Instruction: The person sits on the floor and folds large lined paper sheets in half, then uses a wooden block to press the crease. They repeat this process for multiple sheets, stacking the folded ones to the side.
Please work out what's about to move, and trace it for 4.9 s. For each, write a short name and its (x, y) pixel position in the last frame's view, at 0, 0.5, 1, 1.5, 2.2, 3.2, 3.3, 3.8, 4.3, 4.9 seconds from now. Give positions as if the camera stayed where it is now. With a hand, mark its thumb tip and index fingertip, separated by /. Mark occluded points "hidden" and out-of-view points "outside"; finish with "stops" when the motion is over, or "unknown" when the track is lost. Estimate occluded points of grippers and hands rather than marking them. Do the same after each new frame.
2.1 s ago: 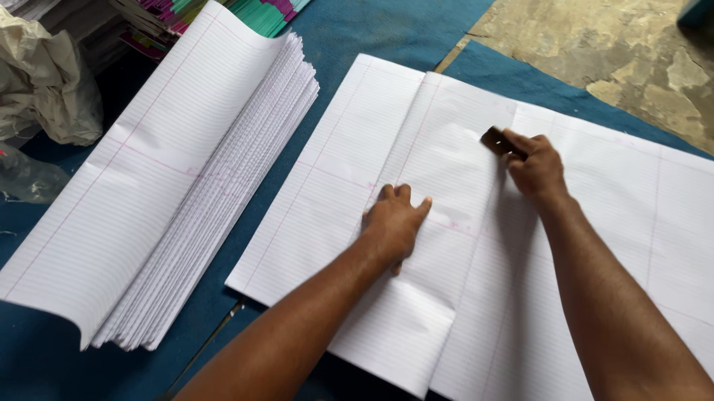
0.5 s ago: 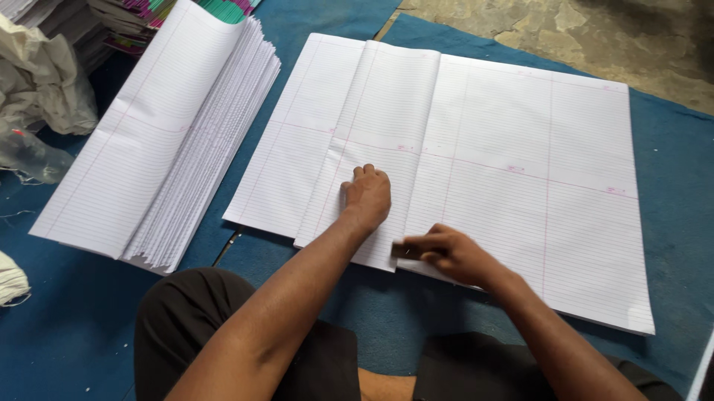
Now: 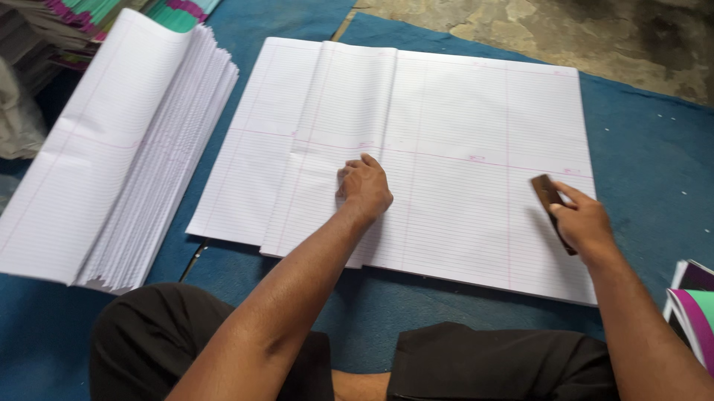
wooden block: (554, 213) (622, 240) (633, 244) stops
bunch of lined paper sheets: (338, 150) (342, 144) (390, 136) (428, 145) (385, 164) outside outside outside outside outside
left hand: (377, 189)/(360, 151) (361, 169)/(355, 148) (391, 144)/(383, 134) (404, 115)/(410, 121) (363, 169)/(357, 163) (109, 115)/(99, 99) (82, 123)/(75, 108) (76, 161)/(62, 144) (84, 163)/(69, 151) (178, 127)/(176, 108)
right hand: (554, 210)/(557, 185) (613, 247)/(625, 230) (575, 200)/(588, 185) (461, 156)/(443, 179) (416, 189)/(428, 190) (143, 149)/(156, 146) (117, 159)/(141, 151) (103, 191)/(142, 170) (124, 190)/(181, 157) (254, 168)/(271, 151)

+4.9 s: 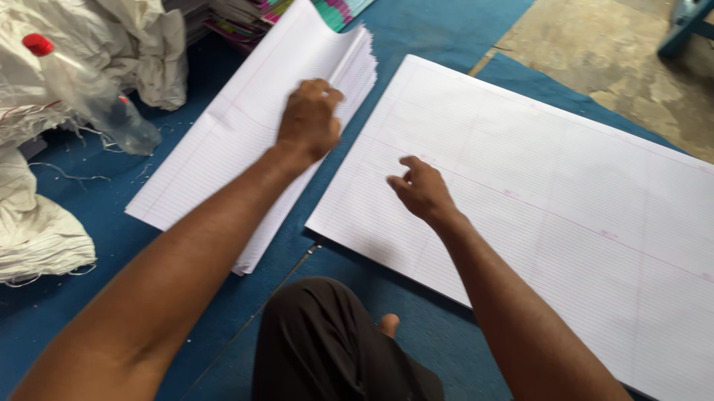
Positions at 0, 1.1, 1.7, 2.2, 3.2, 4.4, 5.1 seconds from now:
bunch of lined paper sheets: (257, 131) (467, 157) (467, 157) (467, 157) hidden hidden hidden
left hand: (334, 120)/(339, 102) (566, 283)/(574, 272) (637, 329)/(643, 309) (630, 319)/(640, 309) (673, 248)/(666, 258) outside/(668, 224) (711, 251)/(703, 243)
right hand: (389, 178)/(403, 165) (684, 351)/(705, 349) (708, 374)/outside outside (675, 389)/outside (688, 400)/outside outside

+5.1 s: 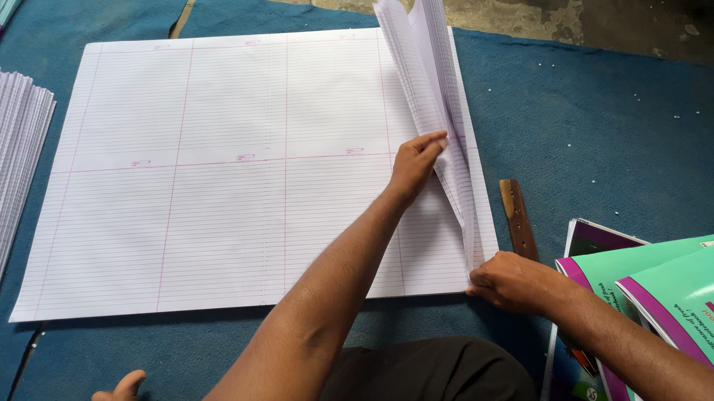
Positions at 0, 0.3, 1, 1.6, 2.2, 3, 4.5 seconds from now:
left hand: (446, 140)/(448, 132) (454, 142)/(444, 135) (442, 151)/(450, 130) (456, 144)/(445, 133) (443, 160)/(430, 111) (449, 147)/(448, 149) (443, 135)/(449, 132)
right hand: (468, 293)/(492, 300) (467, 291)/(492, 300) (468, 292)/(494, 300) (468, 293)/(492, 300) (466, 293)/(490, 299) (466, 293)/(489, 300) (485, 183)/(491, 193)

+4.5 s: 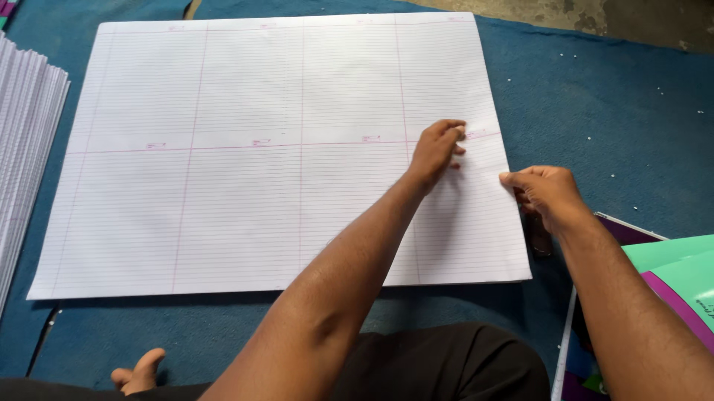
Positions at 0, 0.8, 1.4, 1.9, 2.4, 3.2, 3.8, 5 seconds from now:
bunch of lined paper sheets: (293, 146) (282, 158) (273, 152) (202, 151) (190, 155) (185, 152) stops
left hand: (462, 127)/(466, 124) (344, 152)/(344, 153) (205, 173)/(198, 174) (115, 172)/(92, 171) (92, 174)/(69, 170) (82, 174)/(71, 172) (71, 176)/(69, 173) (223, 203)/(213, 155)
right hand: (502, 176)/(508, 185) (340, 165)/(354, 171) (313, 177)/(348, 135) (259, 176)/(289, 130) (246, 178)/(274, 135) (261, 149)/(281, 120) (264, 156)/(274, 131) (325, 169)/(338, 144)

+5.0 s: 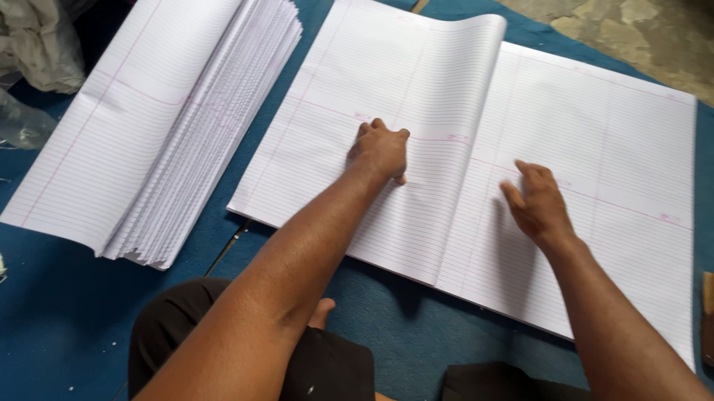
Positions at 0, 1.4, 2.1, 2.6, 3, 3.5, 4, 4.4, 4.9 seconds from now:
wooden block: (708, 320) (670, 248) (470, 209) (495, 136) (505, 72) (515, 42) (499, 81) (484, 135) (464, 245)
bunch of lined paper sheets: (385, 128) (382, 131) (386, 124) (385, 122) (394, 120) (391, 115) (390, 117) (390, 124) (388, 133)
left hand: (403, 182)/(404, 135) (411, 199)/(416, 141) (424, 197)/(425, 143) (423, 195)/(427, 145) (424, 196)/(427, 143) (420, 194)/(425, 145) (423, 196)/(427, 144) (423, 198)/(419, 147) (425, 203)/(399, 142)
right hand: (502, 183)/(519, 164) (653, 250)/(651, 236) (458, 215)/(448, 190) (490, 145)/(486, 120) (498, 84)/(502, 58) (512, 61)/(525, 37) (495, 96)/(498, 70) (480, 147)/(475, 122) (461, 250)/(443, 228)

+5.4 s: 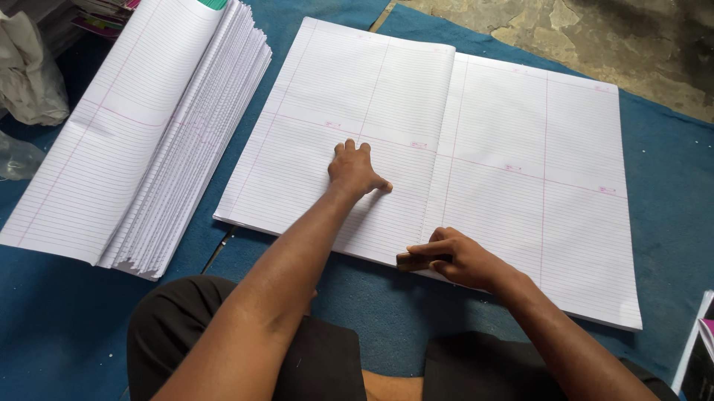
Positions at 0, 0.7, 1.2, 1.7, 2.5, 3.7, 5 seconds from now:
wooden block: (427, 262) (528, 219) stops
bunch of lined paper sheets: (351, 134) (350, 131) (350, 135) (349, 135) (409, 153) (370, 140) (362, 143)
left hand: (388, 190)/(363, 155) (340, 189)/(326, 166) (339, 180)/(324, 166) (336, 172)/(320, 160) (321, 155)/(310, 153) (327, 152)/(315, 151) (321, 152)/(316, 152)
right hand: (433, 267)/(410, 252) (523, 217)/(526, 201) (437, 165)/(451, 161) (429, 145)/(431, 159) (496, 153)/(497, 162) (373, 149)/(388, 129) (365, 159)/(384, 130)

